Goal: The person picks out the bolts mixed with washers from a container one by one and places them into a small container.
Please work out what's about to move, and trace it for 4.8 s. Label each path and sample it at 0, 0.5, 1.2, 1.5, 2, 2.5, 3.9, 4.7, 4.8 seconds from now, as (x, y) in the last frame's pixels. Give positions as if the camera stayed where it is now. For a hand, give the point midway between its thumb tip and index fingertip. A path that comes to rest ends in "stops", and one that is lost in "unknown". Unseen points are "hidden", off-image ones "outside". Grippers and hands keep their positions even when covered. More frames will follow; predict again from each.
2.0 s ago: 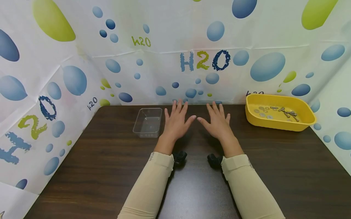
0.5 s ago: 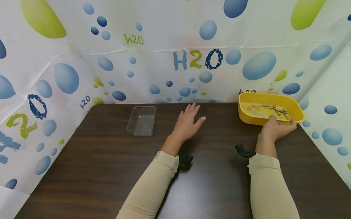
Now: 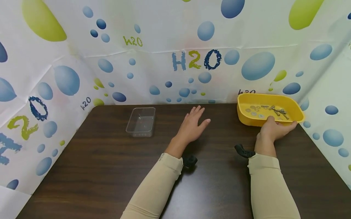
yellow plastic tub: (270, 110) (251, 113) (220, 119) (217, 120) (216, 117) stops
right hand: (279, 115) (266, 116) (239, 111) (233, 111) (231, 111) (230, 112) stops

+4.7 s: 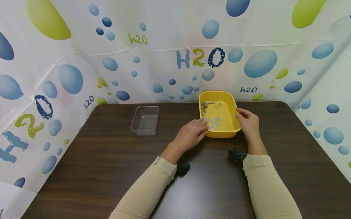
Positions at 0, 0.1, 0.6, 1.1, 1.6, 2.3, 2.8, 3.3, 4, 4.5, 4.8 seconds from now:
right hand: (233, 111) (233, 111) (232, 104) (211, 101) (201, 109) (197, 117) (198, 118) (201, 118) stops

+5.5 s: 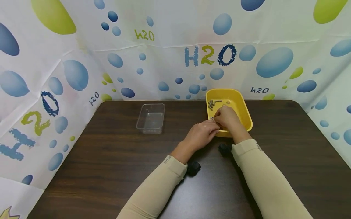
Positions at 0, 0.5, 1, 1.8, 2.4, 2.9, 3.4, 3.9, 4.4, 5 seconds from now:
small clear plastic container: (151, 118) (151, 118) (151, 118) (151, 118) (159, 120) (170, 120) (173, 120) stops
small metal bolt: hidden (215, 108) (215, 107) (192, 112) (176, 118) (174, 124) (175, 125) (175, 126) hidden hidden
left hand: (215, 130) (215, 131) (211, 128) (144, 117) (148, 123) (157, 125) (159, 126) stops
right hand: (211, 119) (212, 109) (211, 108) (186, 113) (171, 119) (170, 124) (169, 127) stops

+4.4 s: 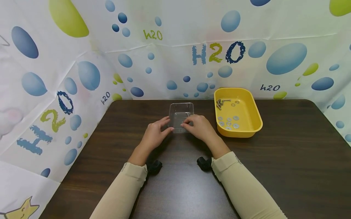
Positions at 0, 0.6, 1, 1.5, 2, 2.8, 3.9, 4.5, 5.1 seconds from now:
left hand: (168, 124) (168, 124) (168, 124) (170, 121) (194, 121) (219, 121) stops
right hand: (178, 125) (178, 126) (180, 125) (189, 118) (212, 112) (222, 110) (217, 94) (212, 104) (214, 109)

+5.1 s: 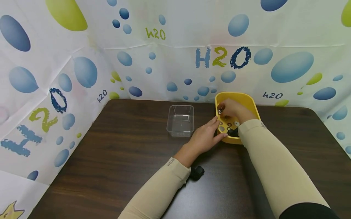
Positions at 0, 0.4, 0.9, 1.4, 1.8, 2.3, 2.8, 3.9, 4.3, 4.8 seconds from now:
small metal bolt: hidden hidden hidden hidden hidden (225, 107) (224, 110) (214, 109) (203, 112) (190, 116)
right hand: (215, 114) (217, 114) (218, 111) (219, 108) (223, 107) (222, 108) (219, 112) (208, 112) (199, 115) (185, 115)

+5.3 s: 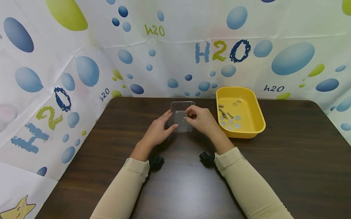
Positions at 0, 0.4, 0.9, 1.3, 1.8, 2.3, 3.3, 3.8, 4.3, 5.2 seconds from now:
small metal bolt: (186, 115) (182, 117) (180, 120) (181, 121) hidden hidden (177, 117) stops
right hand: (181, 116) (176, 118) (175, 120) (175, 121) (175, 123) (175, 124) (175, 125) (175, 125) (178, 121) (211, 107)

